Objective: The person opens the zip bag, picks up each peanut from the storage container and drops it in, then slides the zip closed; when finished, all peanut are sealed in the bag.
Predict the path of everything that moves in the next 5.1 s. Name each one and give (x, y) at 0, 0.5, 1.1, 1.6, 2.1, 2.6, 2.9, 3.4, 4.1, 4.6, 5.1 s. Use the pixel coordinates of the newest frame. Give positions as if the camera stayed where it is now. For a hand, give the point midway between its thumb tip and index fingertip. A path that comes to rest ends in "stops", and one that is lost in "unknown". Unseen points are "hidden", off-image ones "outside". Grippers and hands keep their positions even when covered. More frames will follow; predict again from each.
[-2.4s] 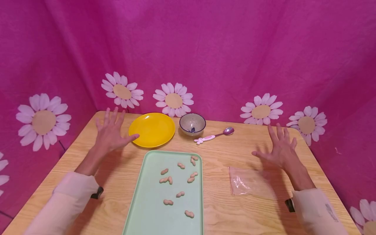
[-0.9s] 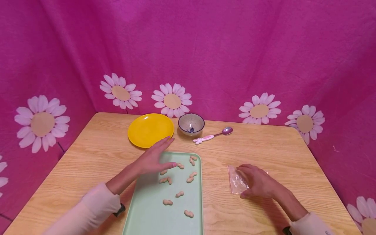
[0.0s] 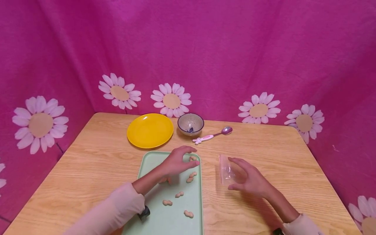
clear plastic zip bag: (231, 172) (228, 172) (226, 175) (226, 174) (223, 180) (224, 183) (224, 185) (225, 183) (225, 182) (228, 178) (227, 176)
left hand: (200, 155) (212, 162) (214, 164) (215, 165) (217, 166) (218, 168) (219, 168) (218, 164) (219, 168) stops
right hand: (229, 170) (225, 170) (222, 172) (223, 171) (219, 173) (221, 174) (222, 174) (225, 168) (225, 172) (225, 175) (221, 167)

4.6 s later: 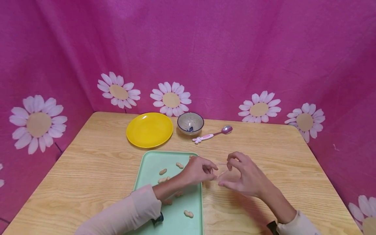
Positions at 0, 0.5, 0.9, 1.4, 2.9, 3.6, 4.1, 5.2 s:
peanut in shell: (180, 165) (180, 165) (180, 165) hidden (192, 161) (217, 167) hidden hidden
left hand: (218, 171) (219, 168) (219, 167) (201, 156) (195, 157) (217, 163) (206, 155) (194, 160)
right hand: (225, 175) (221, 167) stops

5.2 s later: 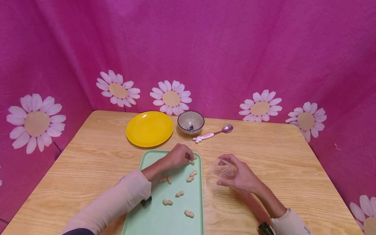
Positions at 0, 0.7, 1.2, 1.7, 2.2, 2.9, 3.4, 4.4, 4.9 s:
peanut in shell: (192, 162) (196, 158) (211, 165) hidden hidden hidden hidden hidden hidden
peanut in shell: (194, 157) (194, 157) (194, 157) (194, 157) (194, 157) (194, 157) (195, 158) (213, 166) hidden
left hand: (195, 160) (200, 156) (212, 162) (212, 157) (198, 152) (197, 155) (198, 156) (213, 163) (205, 158)

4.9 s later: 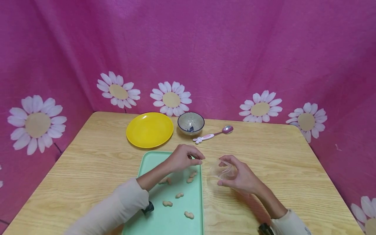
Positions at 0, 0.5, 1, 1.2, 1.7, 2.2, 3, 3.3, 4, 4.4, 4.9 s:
peanut in shell: hidden (163, 172) (163, 172) (164, 172) (169, 167) (188, 161) (215, 168) hidden hidden hidden hidden
left hand: (205, 159) (185, 159) (170, 166) (169, 170) (174, 165) (192, 160) (216, 163) (211, 162) (181, 167) (174, 174) (176, 176)

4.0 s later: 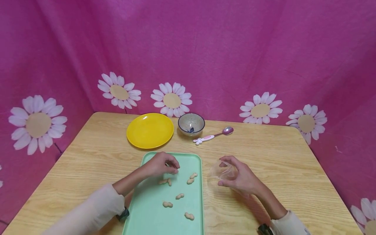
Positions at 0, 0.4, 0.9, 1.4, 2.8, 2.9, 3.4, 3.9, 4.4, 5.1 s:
peanut in shell: (170, 182) (170, 182) (171, 181) (183, 171) hidden hidden hidden hidden hidden hidden
peanut in shell: (163, 181) (163, 181) (163, 181) (163, 181) (163, 181) (163, 181) (163, 181) (163, 182) (167, 177) (192, 166)
left hand: (182, 168) (174, 175) (176, 177) (186, 167) (202, 164) (197, 163) (177, 170) (168, 179) (173, 175) (195, 165)

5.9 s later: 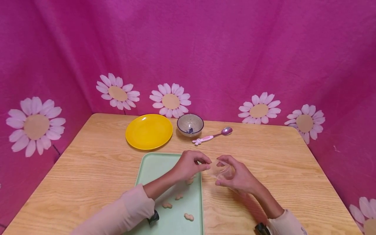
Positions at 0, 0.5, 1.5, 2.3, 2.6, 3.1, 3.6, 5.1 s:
peanut in shell: (193, 176) (193, 176) (195, 167) (214, 169) hidden hidden hidden hidden
left hand: (212, 162) (200, 163) (200, 164) (215, 165) (211, 164) (197, 170) (195, 178) (213, 164)

